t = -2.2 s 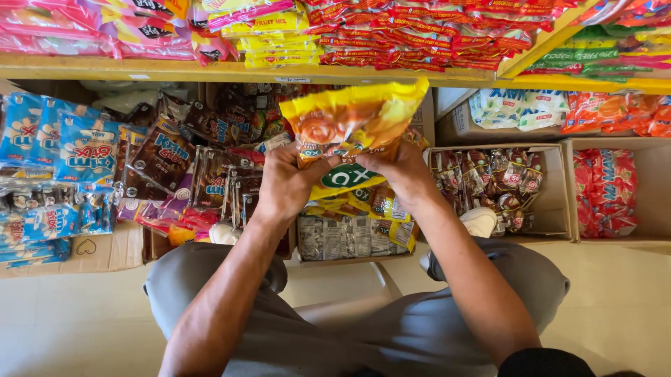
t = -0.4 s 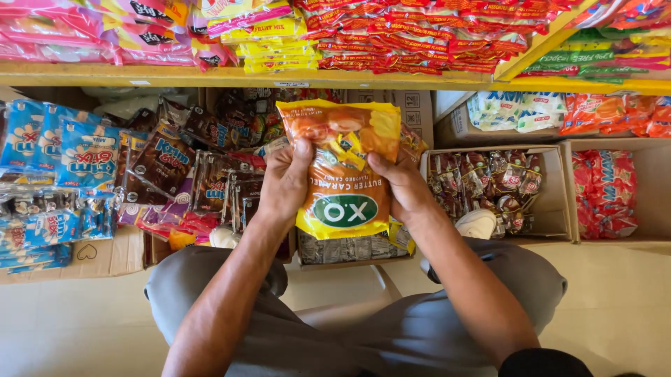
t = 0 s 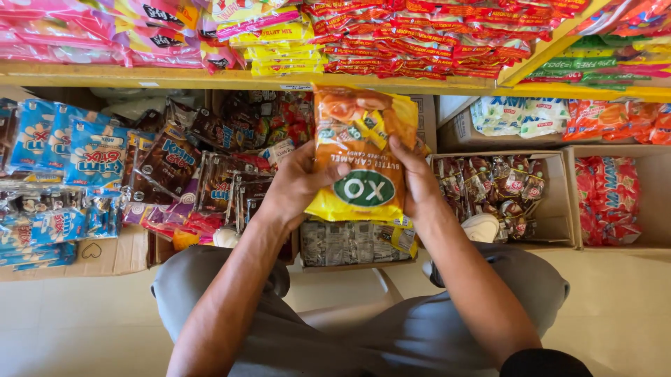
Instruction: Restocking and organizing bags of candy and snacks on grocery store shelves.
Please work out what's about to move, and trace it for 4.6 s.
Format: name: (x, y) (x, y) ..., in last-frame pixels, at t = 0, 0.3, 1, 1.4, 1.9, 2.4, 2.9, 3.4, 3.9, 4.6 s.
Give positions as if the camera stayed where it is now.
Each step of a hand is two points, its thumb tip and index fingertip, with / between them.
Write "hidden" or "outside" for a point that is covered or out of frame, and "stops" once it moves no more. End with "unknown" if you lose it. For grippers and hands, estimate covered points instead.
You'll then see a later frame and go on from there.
yellow-orange X.O. butter caramel candy bag: (362, 154) (340, 132) (339, 69) outside outside outside outside outside outside outside
left hand: (345, 166)/(347, 143) (324, 150)/(324, 125) (300, 130)/(291, 98) outside outside outside outside outside outside outside
right hand: (392, 142)/(368, 127) (374, 167)/(357, 140) (380, 133)/(393, 89) outside outside outside outside outside outside outside

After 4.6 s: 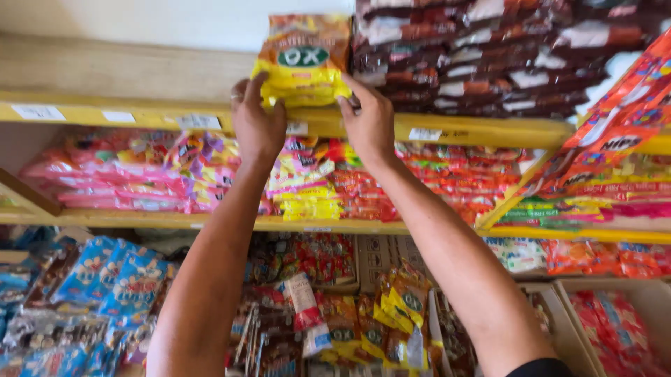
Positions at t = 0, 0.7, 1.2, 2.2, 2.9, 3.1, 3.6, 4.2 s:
yellow-orange X.O. butter caramel candy bag: (405, 294) (405, 294) (405, 294) (422, 247) (463, 242) (456, 248) (417, 253) (408, 258)
left hand: (279, 101)/(265, 71) (325, 253)/(322, 248) (338, 317)/(334, 314) (390, 284)/(380, 276) (375, 273)/(377, 270) (362, 263)/(360, 256) (370, 275)/(368, 267) (363, 265)/(367, 270)
right hand: (340, 98)/(344, 74) (365, 272)/(368, 263) (406, 330)/(414, 332) (412, 301)/(409, 299) (414, 269)/(401, 269) (405, 254)/(397, 246) (385, 271)/(380, 259) (384, 278)/(377, 265)

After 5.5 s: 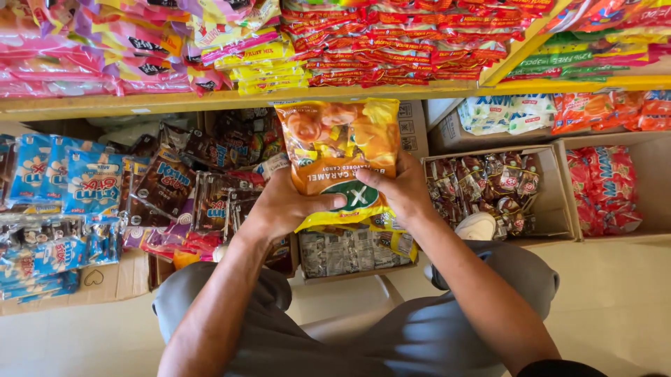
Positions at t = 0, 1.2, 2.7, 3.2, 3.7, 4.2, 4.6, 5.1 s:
yellow-orange X.O. butter caramel candy bag: (340, 159) (341, 157) (338, 171) (328, 144) (331, 139) (326, 157) (328, 136) (275, 39)
left hand: (340, 192)/(339, 162) (316, 172)/(324, 171) (318, 161)/(318, 160) (316, 168)/(316, 144) (316, 169)/(316, 145) (317, 161)/(321, 150) (308, 160)/(318, 143) (248, 108)/(201, 44)
right hand: (358, 178)/(362, 151) (367, 175)/(364, 152) (350, 170)/(352, 146) (354, 177)/(353, 157) (366, 164)/(358, 143) (358, 166)/(344, 153) (369, 165)/(350, 143) (326, 84)/(326, 55)

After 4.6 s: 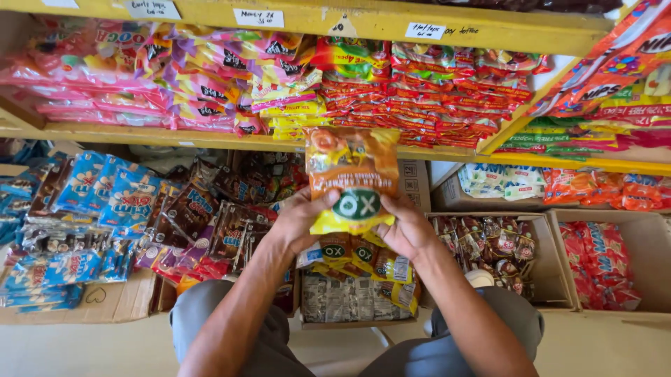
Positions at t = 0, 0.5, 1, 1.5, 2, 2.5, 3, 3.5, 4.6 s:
yellow-orange X.O. butter caramel candy bag: (352, 179) (328, 103) outside outside outside outside outside outside outside
left hand: (334, 197)/(342, 185) (301, 149)/(273, 101) outside outside outside outside (271, 9)/outside outside (288, 5)/outside
right hand: (385, 205)/(370, 187) (361, 137)/(362, 117) outside outside outside (303, 7)/outside (304, 10)/outside outside (343, 252)/(351, 217)

